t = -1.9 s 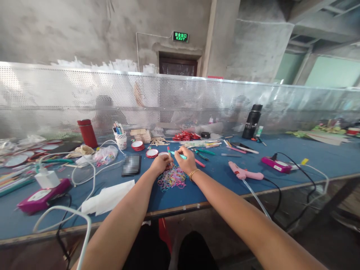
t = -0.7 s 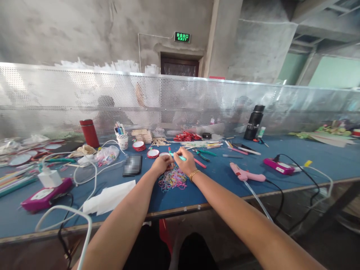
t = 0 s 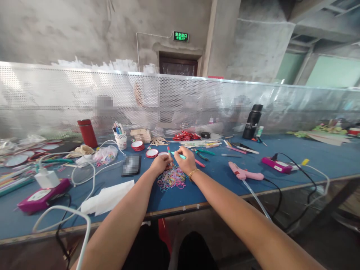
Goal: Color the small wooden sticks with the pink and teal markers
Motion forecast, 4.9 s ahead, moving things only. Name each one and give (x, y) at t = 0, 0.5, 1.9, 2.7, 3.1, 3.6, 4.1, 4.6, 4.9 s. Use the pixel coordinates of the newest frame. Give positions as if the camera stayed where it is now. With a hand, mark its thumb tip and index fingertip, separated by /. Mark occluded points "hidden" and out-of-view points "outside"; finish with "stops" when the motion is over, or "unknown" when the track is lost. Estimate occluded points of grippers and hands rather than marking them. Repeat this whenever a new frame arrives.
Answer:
right hand: (176, 152)/(179, 156) (175, 153)/(177, 157) (175, 152)/(177, 156) (175, 151)/(178, 156) (177, 151)/(179, 155) (175, 151)/(178, 156) (175, 151)/(174, 152) (172, 154)/(171, 152) (173, 153)/(171, 152)

